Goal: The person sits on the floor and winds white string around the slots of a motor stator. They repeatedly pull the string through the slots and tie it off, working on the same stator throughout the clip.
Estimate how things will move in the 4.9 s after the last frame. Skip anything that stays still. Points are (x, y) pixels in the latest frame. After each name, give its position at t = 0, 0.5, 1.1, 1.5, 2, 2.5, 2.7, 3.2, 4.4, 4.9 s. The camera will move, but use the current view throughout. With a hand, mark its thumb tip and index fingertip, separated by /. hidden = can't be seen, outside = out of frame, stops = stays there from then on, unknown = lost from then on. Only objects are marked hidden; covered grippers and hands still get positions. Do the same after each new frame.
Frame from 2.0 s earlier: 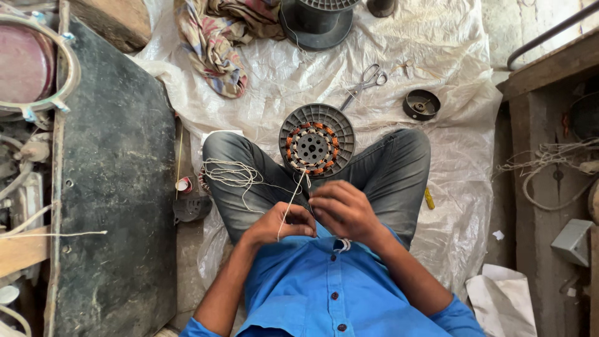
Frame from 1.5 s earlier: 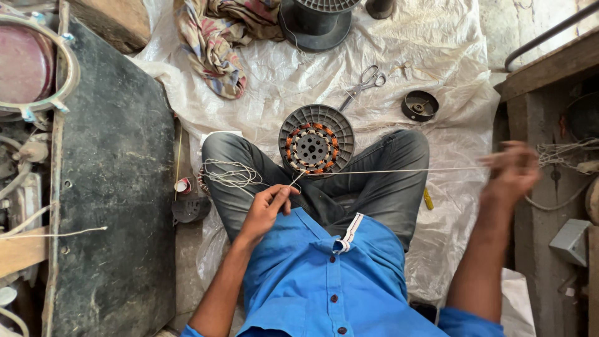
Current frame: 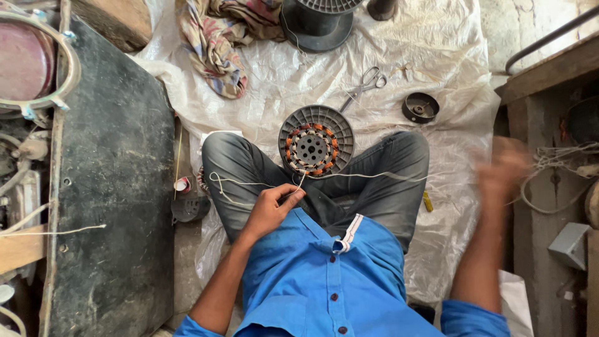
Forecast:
white string: (328, 176) (372, 161) (362, 164) (317, 177) (358, 184) (323, 166) (322, 166) (318, 161) (326, 179) (322, 176)
left hand: (300, 193)/(300, 190) (295, 193)/(296, 190) (291, 193)/(293, 190) (298, 184)/(308, 182) (309, 149)/(313, 138) (302, 175)/(306, 167) stops
right hand: (467, 148)/(479, 139) (500, 144)/(495, 141) (457, 155)/(448, 154) (330, 186)/(329, 172) (308, 183)/(310, 177) (315, 180)/(316, 177) (313, 182)/(316, 179) (308, 174)/(310, 169) (339, 195)/(342, 188) (326, 192)/(329, 179)

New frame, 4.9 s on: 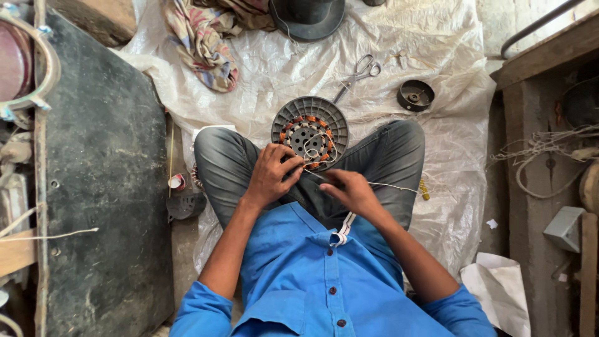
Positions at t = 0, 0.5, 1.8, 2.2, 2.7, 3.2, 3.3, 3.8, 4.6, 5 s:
white string: (320, 171) (362, 159) (352, 179) (349, 184) (351, 187) (348, 183) (348, 185) stops
left hand: (302, 171)/(302, 162) (301, 169)/(300, 160) (299, 166)/(297, 158) (302, 169)/(301, 162) (302, 167)/(302, 160) (301, 168)/(300, 161) (301, 168)/(300, 160) (300, 171)/(301, 162) (301, 167)/(302, 161) (302, 182)/(305, 174)
right hand: (324, 187)/(327, 174) (442, 150)/(444, 143) (307, 187)/(300, 180) (303, 194)/(297, 188) (305, 193)/(299, 189) (301, 194)/(295, 190) (300, 193)/(294, 190) (304, 194)/(298, 191) stops

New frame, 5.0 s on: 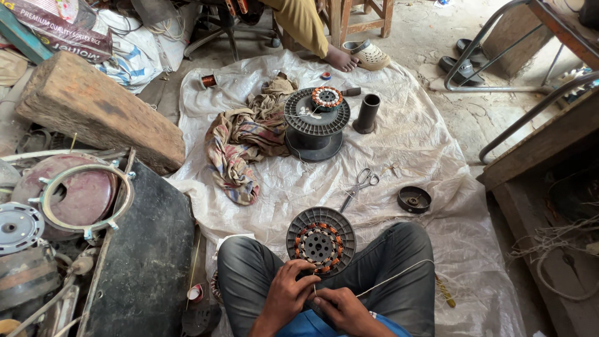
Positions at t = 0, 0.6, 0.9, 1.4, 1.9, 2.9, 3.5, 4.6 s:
white string: (360, 294) (341, 305) (340, 301) (329, 302) (302, 278) (316, 277) (312, 278) (255, 279)
left hand: (314, 287)/(317, 279) (327, 317)/(327, 309) (327, 317)/(322, 313) (324, 316)/(320, 296) (254, 294)/(244, 279) (296, 287)/(302, 282) (299, 283)/(302, 273) (315, 287)/(307, 268)
right hand: (316, 301)/(313, 300) (357, 301)/(358, 298) (360, 293)/(362, 287) (343, 308)/(346, 302) (383, 255)/(384, 251) (337, 280)/(337, 275) (336, 281)/(336, 275) (331, 281)/(331, 275)

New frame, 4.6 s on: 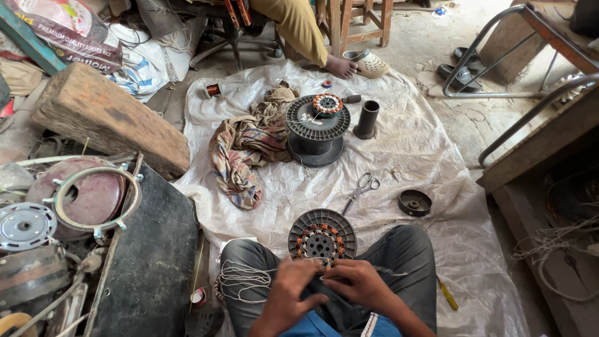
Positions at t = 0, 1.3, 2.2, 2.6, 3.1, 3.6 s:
left hand: (316, 286)/(308, 268) (316, 287)/(313, 286) (339, 310)/(336, 295) (317, 283)/(317, 280) (312, 285)/(315, 283) (312, 281)/(307, 277)
right hand: (332, 280)/(332, 274) (344, 283)/(344, 278) (363, 251)/(357, 246) (332, 280)/(333, 273) (328, 285)/(328, 280) (331, 261)/(330, 257)

